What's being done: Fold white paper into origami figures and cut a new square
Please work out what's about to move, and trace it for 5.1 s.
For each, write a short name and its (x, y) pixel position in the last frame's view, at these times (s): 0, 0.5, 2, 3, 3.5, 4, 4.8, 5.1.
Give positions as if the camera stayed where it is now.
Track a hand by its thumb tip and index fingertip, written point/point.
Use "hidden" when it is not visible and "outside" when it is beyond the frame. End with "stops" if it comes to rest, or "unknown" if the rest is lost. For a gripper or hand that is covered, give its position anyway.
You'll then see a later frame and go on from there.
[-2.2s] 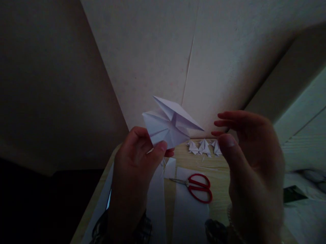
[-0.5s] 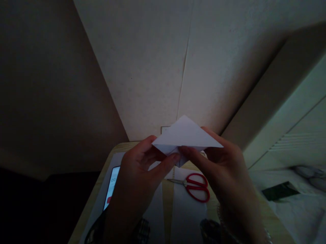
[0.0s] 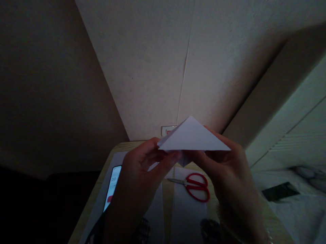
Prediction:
white folded origami paper: (191, 138) (192, 136) (170, 142) (162, 145) (160, 146) (159, 147) (162, 143) (167, 144)
left hand: (182, 149)/(182, 145) (181, 153)/(177, 156) (171, 142)/(167, 147) (164, 143)/(158, 130) (164, 147)/(157, 133) (165, 142)/(159, 132) (165, 142)/(161, 134) (170, 144)/(167, 138)
right hand: (183, 147)/(185, 153) (181, 144)/(183, 146) (178, 142)/(183, 157) (173, 166)/(170, 150) (174, 163)/(169, 151) (177, 165)/(168, 152) (176, 150)/(179, 152) (183, 141)/(188, 152)

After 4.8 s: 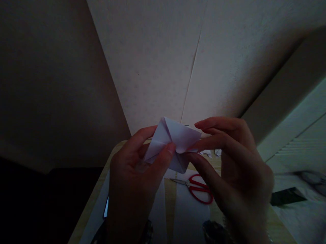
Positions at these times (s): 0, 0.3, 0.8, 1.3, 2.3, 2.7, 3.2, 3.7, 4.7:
white folded origami paper: (173, 143) (178, 145) (181, 145) (181, 147) (184, 149) (185, 150) (186, 152) (172, 146) (163, 142)
left hand: (175, 143)/(171, 133) (181, 144)/(179, 138) (188, 144)/(183, 139) (188, 144)/(185, 142) (187, 147)/(183, 156) (190, 150)/(188, 156) (191, 147)/(185, 155) (180, 143)/(175, 146) (174, 147)/(154, 121)
right hand: (187, 151)/(191, 153) (195, 142)/(201, 154) (193, 143)/(201, 153) (196, 139)/(204, 148) (198, 137)/(207, 148) (199, 136)/(211, 145) (198, 138)/(204, 140) (192, 143)/(198, 153) (179, 157)/(177, 178)

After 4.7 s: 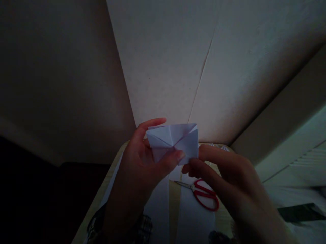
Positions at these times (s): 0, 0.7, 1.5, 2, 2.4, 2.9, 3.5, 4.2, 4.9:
white folded origami paper: (173, 143) (175, 140) (180, 139) (179, 144) (180, 145) (180, 145) (176, 142) stops
left hand: (184, 148)/(166, 122) (182, 141)/(162, 121) (188, 151)/(181, 139) (184, 146)/(184, 142) (186, 150)/(185, 148) (186, 146)/(181, 150) (183, 143)/(181, 148) (190, 147)/(184, 146) (187, 148)/(181, 150)
right hand: (189, 158)/(186, 179) (183, 159)/(183, 179) (197, 148)/(208, 140) (197, 153)/(192, 149) (201, 158)/(188, 157) (214, 170)/(189, 160) (182, 160)/(195, 167) (185, 159)/(195, 169) (191, 159)/(200, 170)

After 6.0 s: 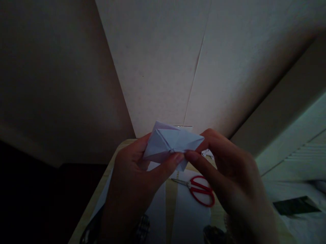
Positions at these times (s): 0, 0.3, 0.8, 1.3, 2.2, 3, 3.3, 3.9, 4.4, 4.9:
white folded origami paper: (172, 144) (174, 146) (174, 144) (177, 142) (186, 141) (181, 147) (175, 143) (178, 147) (186, 148) (168, 140)
left hand: (180, 151)/(178, 144) (185, 145)/(178, 142) (184, 148)/(164, 121) (188, 146)/(163, 119) (191, 152)/(166, 120) (178, 152)/(180, 150) (171, 143)/(163, 131) (181, 150)/(163, 124) (188, 154)/(167, 123) (173, 141)/(156, 125)
right hand: (184, 149)/(188, 165) (184, 152)/(195, 171) (183, 152)/(194, 174) (185, 149)/(199, 172) (188, 146)/(193, 158) (192, 146)/(197, 143) (188, 149)/(192, 159) (193, 145)/(193, 156) (186, 151)/(189, 160) (168, 165)/(186, 141)

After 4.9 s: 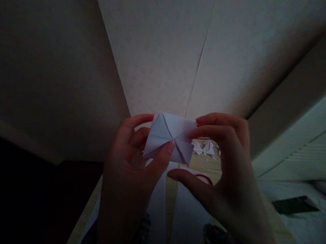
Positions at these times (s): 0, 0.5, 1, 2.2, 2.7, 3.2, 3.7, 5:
white folded origami paper: (171, 138) (169, 138) (172, 137) (171, 135) (167, 132) (162, 131) (170, 137) (183, 139)
left hand: (176, 139)/(159, 122) (177, 143)/(160, 121) (174, 144)/(164, 123) (174, 138)/(162, 120) (185, 137)/(158, 118) (173, 131)/(154, 117) (180, 135)/(155, 118) (190, 153)/(167, 120)
right hand: (171, 163)/(190, 138) (192, 148)/(182, 142) (185, 145)/(181, 143) (183, 155)/(182, 151) (199, 158)/(180, 142) (202, 179)/(172, 136) (220, 143)/(200, 143) (184, 151)/(190, 158)

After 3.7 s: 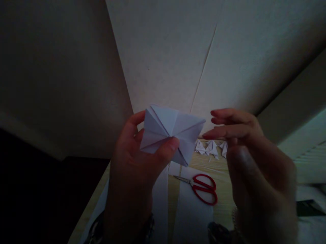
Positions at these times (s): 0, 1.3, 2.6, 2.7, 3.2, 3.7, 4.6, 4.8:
white folded origami paper: (172, 134) (186, 137) (190, 141) (190, 141) (190, 141) (187, 142) stops
left hand: (183, 133)/(157, 115) (192, 151)/(169, 117) (200, 149)/(175, 117) (201, 150)/(174, 117) (194, 147)/(173, 118) (195, 152)/(174, 118) (193, 152)/(174, 121) (192, 155)/(174, 120)
right hand: (224, 141)/(203, 141) (186, 149)/(192, 157) (192, 145)/(198, 155) (192, 147)/(198, 155) (191, 145)/(199, 156) (190, 145)/(195, 155) (191, 146)/(199, 159) (188, 145)/(199, 159)

